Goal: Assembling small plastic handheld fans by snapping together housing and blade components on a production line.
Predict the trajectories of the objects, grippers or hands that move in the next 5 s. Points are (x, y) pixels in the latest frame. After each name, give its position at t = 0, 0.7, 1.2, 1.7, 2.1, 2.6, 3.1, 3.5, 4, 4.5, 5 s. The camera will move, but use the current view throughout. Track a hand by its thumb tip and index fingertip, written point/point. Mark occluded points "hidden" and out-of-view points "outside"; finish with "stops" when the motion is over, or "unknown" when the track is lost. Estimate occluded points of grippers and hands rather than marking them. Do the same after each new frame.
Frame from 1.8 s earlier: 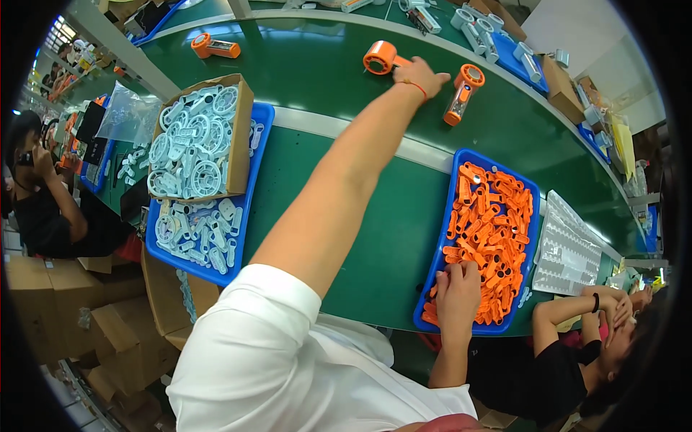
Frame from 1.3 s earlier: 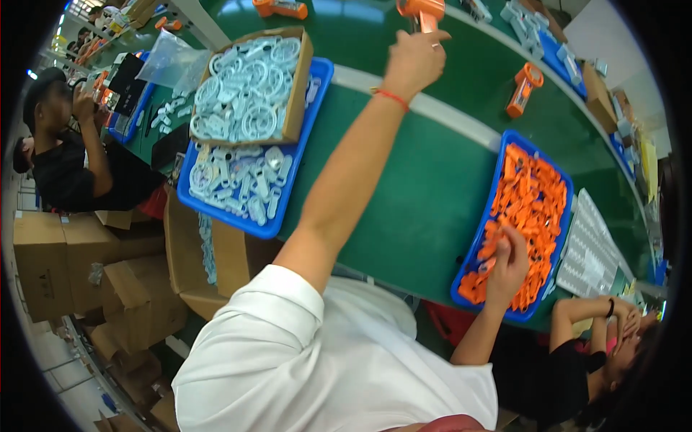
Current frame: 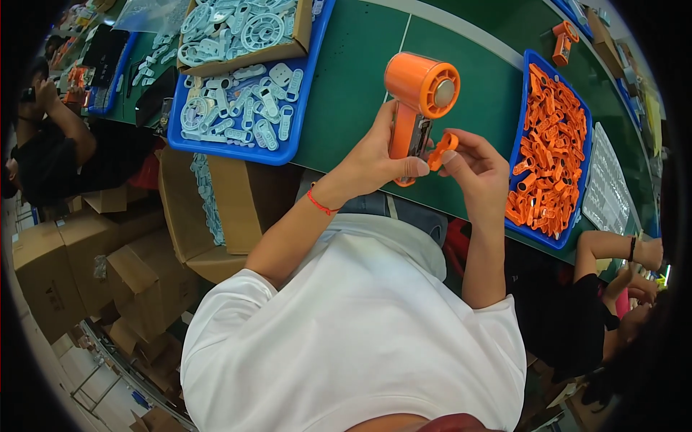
orange handheld fan: (414, 111) (447, 120) (452, 129) (455, 129) (453, 130) (483, 146) (420, 137) (426, 143) (422, 138) (420, 136) (413, 135)
left hand: (430, 168)/(413, 104) (439, 172)/(425, 115) (443, 181)/(434, 130) (443, 180)/(436, 141) (441, 173)/(438, 141) (419, 153)/(418, 135) (425, 167)/(437, 136) (418, 150)/(429, 131) (419, 160)/(431, 133) (427, 160)/(430, 131) (431, 152)/(431, 134)
right hand: (446, 152)/(446, 130) (446, 148)/(449, 144) (453, 153)/(448, 124) (461, 161)/(445, 116) (450, 152)/(445, 118) (446, 140)/(465, 123) (431, 169)/(435, 125) (429, 170)/(441, 135) (430, 168)/(442, 137) (432, 167)/(442, 138) (443, 164)/(448, 139)

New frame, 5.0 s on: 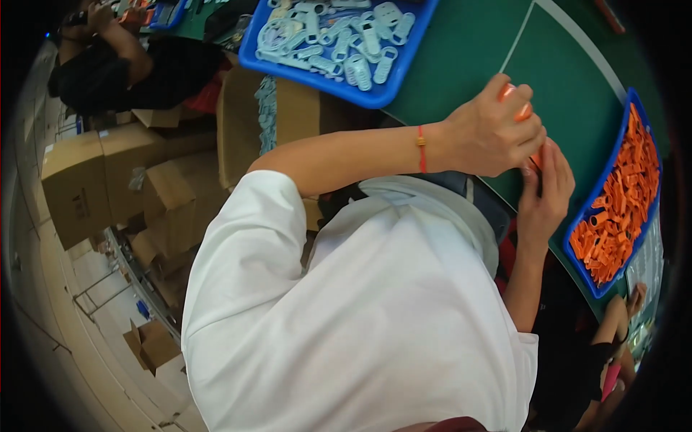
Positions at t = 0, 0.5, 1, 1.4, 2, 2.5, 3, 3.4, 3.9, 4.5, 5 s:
orange handheld fan: (523, 124) (529, 124) (598, 127) (601, 48) hidden hidden hidden hidden hidden hidden hidden
orange handheld fan: hidden hidden hidden hidden hidden hidden (520, 99) (519, 99) (552, 119) (552, 128) (577, 144)
orange handle cover: hidden hidden (593, 155) (591, 61) hidden hidden hidden hidden hidden hidden hidden
orange handle cover: hidden hidden hidden hidden hidden hidden (621, 173) (538, 156) (537, 152) (540, 154) hidden
left hand: (525, 148)/(530, 129) (525, 140)/(515, 71) (560, 161)/(546, 96) (574, 78)/(566, 44) unknown
right hand: (531, 164)/(544, 141) (512, 165)/(536, 134) (555, 156)/(550, 125) (603, 195)/(608, 173) (586, 205)/(592, 192) (605, 185)/(611, 178) (618, 178)/(619, 162) (544, 166)/(548, 152) (540, 153)/(544, 141) (547, 154)/(549, 135) (547, 142)/(552, 111)

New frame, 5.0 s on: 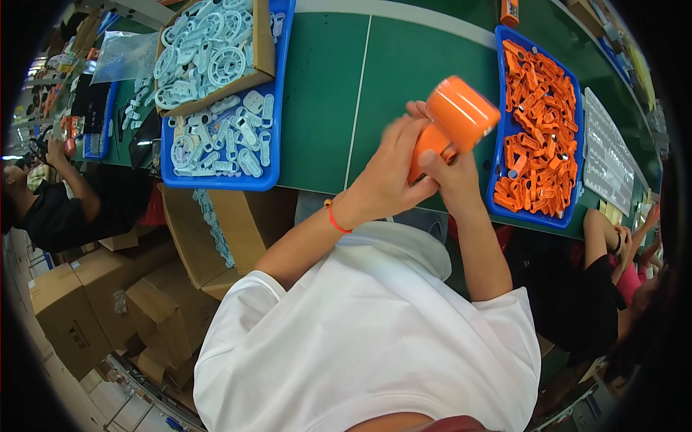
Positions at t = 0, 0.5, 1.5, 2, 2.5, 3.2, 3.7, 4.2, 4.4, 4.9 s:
orange handheld fan: (449, 130) (392, 124) (409, 137) (408, 139) (412, 137) (436, 83) outside outside stops
orange handheld fan: hidden hidden hidden hidden hidden outside outside outside outside (388, 117)
orange handle cover: hidden hidden hidden hidden hidden (426, 119) (403, 25) outside hidden hidden
orange handle cover: hidden hidden hidden hidden hidden hidden hidden (515, 152) (488, 144) (436, 156)
left hand: (435, 176)/(431, 124) (419, 179)/(433, 154) (413, 146)/(422, 132) (414, 152)/(421, 131) (413, 145)/(428, 128) (455, 125)/(444, 96) outside outside (429, 22)/outside (406, 165)/(390, 109)
right hand: (424, 143)/(426, 109) (410, 172)/(414, 130) (430, 168)/(436, 134) (428, 166)/(436, 133) (424, 166)/(437, 134) (452, 145)/(456, 107) (502, 161)/(509, 147) (509, 156)/(510, 143) (482, 152)/(480, 133) (437, 161)/(435, 131)

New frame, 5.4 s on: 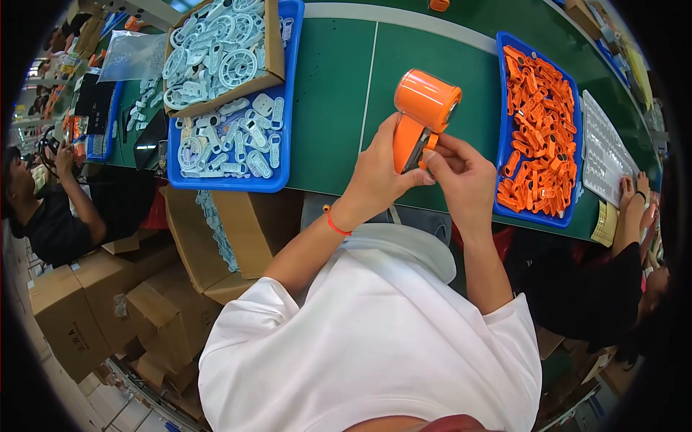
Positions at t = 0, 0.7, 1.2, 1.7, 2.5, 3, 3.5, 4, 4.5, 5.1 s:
orange handheld fan: (417, 122) (427, 132) (439, 131) (485, 179) (403, 136) (401, 133) (422, 49) outside stops
orange handheld fan: hidden hidden hidden hidden hidden hidden outside outside outside (373, 112)
orange handle cover: (428, 150) (433, 153) hidden hidden hidden hidden (417, 78) outside stops
orange handle cover: hidden hidden hidden hidden hidden hidden hidden hidden (529, 139) (424, 155)
left hand: (436, 181)/(401, 115) (427, 175)/(415, 132) (434, 173)/(429, 132) (397, 176)/(399, 174) (407, 150)/(412, 125) (406, 155)/(413, 125) (435, 85)/(419, 71) outside (454, 0)/outside (386, 138)/(378, 115)
right hand: (430, 155)/(434, 137) (433, 152)/(437, 136) (425, 144)/(422, 115) (421, 155)/(429, 142) (423, 159)/(428, 125) (423, 158)/(426, 124) (496, 139)/(500, 122) (507, 158)/(511, 150) (532, 149)/(531, 138) (441, 160)/(437, 148)

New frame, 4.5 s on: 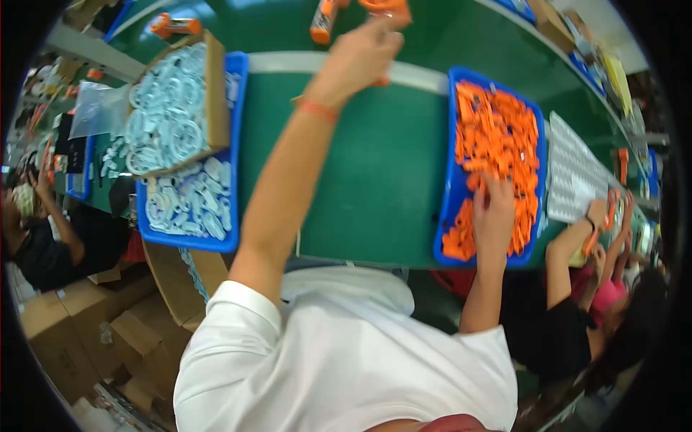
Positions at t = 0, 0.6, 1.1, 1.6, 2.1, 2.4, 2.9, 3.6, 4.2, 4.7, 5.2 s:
orange handheld fan: (385, 24) (311, 175) (335, 170) (360, 172) (364, 179) (366, 180) (379, 189) (390, 185) (332, 197) (341, 203) (336, 202)
orange handle cover: (482, 178) (371, 204) (379, 194) (375, 195) (375, 202) (374, 204) (377, 213) hidden hidden hidden hidden
left hand: (396, 41)/(394, 26) (322, 202)/(319, 174) (352, 220)/(333, 165) (372, 223)/(340, 161) (376, 228)/(347, 170) (368, 223)/(346, 173) (373, 229)/(365, 183) (372, 225)/(360, 169) (366, 265)/(375, 264) (350, 224)/(346, 194) (351, 221)/(341, 197)
right hand: (485, 189)/(485, 177) (384, 212)/(380, 201) (371, 203)/(368, 176) (376, 202)/(379, 184) (374, 205)/(378, 196) (372, 207)/(376, 184) (384, 209)/(378, 167) (360, 211)/(366, 167) (350, 211)/(348, 182) (365, 226)/(354, 192) (363, 223)/(358, 195)

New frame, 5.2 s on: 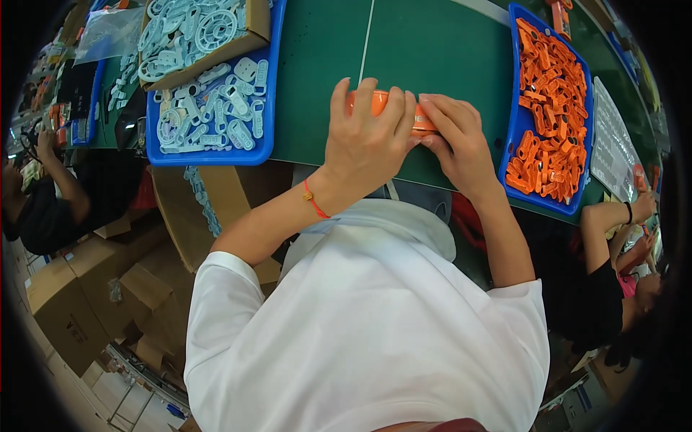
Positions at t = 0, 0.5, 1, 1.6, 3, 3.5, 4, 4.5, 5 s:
orange handheld fan: (395, 111) (397, 113) outside outside stops
orange handheld fan: hidden hidden outside outside (411, 73) (436, 85) (448, 92) (456, 100) (499, 140)
orange handle cover: hidden hidden hidden (527, 108) (448, 115) (441, 121) (444, 121) hidden hidden
left hand: (411, 134)/(405, 102) (415, 138)/(410, 101) outside outside (431, 136)/(401, 74) (447, 150)/(417, 77) (440, 143)/(423, 84) (443, 149)/(439, 97) (398, 146)/(403, 138)
right hand: (424, 138)/(423, 103) (422, 138)/(423, 100) (528, 118)/(532, 95) (522, 123)/(526, 120) (450, 114)/(445, 92) (444, 118)/(445, 110) (446, 119)/(447, 113) (439, 125)/(432, 85) (434, 125)/(452, 110)

